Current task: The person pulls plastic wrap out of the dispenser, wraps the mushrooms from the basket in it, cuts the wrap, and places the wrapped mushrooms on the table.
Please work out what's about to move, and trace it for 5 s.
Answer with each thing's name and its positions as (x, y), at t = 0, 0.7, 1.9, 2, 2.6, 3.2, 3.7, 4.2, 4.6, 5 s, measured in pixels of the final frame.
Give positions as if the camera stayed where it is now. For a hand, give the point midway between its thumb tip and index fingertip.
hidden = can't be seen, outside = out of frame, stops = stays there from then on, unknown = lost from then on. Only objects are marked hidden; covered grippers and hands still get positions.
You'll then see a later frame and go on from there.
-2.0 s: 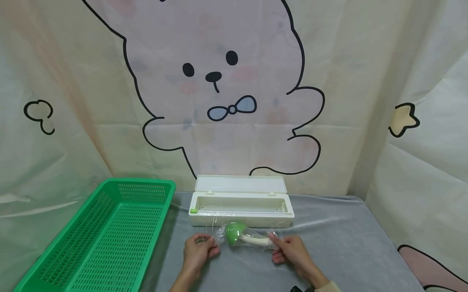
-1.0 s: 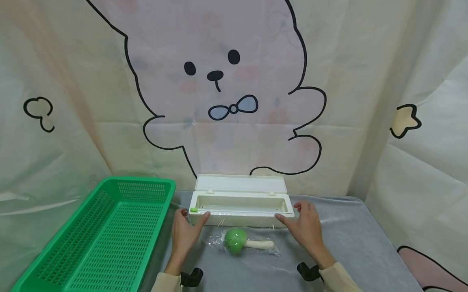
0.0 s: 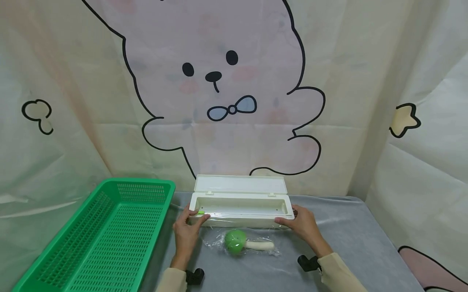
small green cutter slider: (200, 212) (205, 212) (205, 212) (205, 212) hidden hidden (214, 212) (218, 211) (235, 212) (243, 213)
left hand: (206, 215) (205, 212) (198, 207) stops
right hand: (284, 217) (284, 217) (211, 210) (208, 210) (208, 215) (211, 214) (215, 215) (219, 214) (238, 215) (247, 215)

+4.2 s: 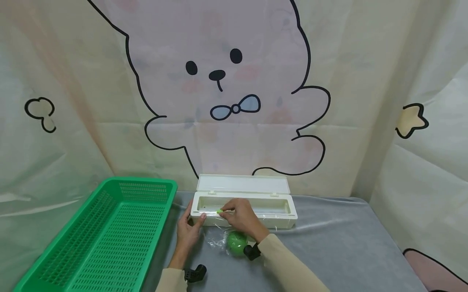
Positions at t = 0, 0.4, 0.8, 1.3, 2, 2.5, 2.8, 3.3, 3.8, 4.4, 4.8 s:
small green cutter slider: (220, 212) (238, 213) (246, 213) (270, 214) (271, 215) (271, 215) (270, 214) (270, 213) (271, 213) (292, 215) (293, 214)
right hand: (222, 215) (241, 216) (250, 216) (275, 218) (285, 212) (284, 213) (284, 212) (284, 210) (284, 210) (296, 211) (294, 225)

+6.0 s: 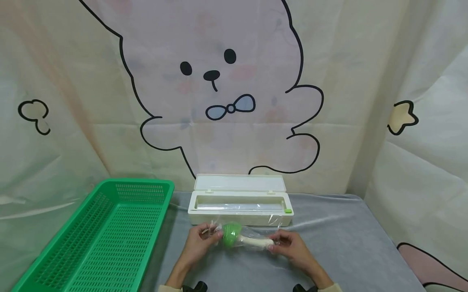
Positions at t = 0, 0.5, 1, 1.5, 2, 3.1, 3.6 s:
green-capped toy mushroom: (243, 238) (242, 234) (239, 231) (235, 233) (233, 232) (240, 234) (240, 237)
left hand: (224, 232) (223, 214) (228, 212) (233, 214) (233, 214) (244, 219) (244, 221)
right hand: (272, 246) (266, 238) (261, 231) (258, 227) (256, 227) (251, 240) (247, 245)

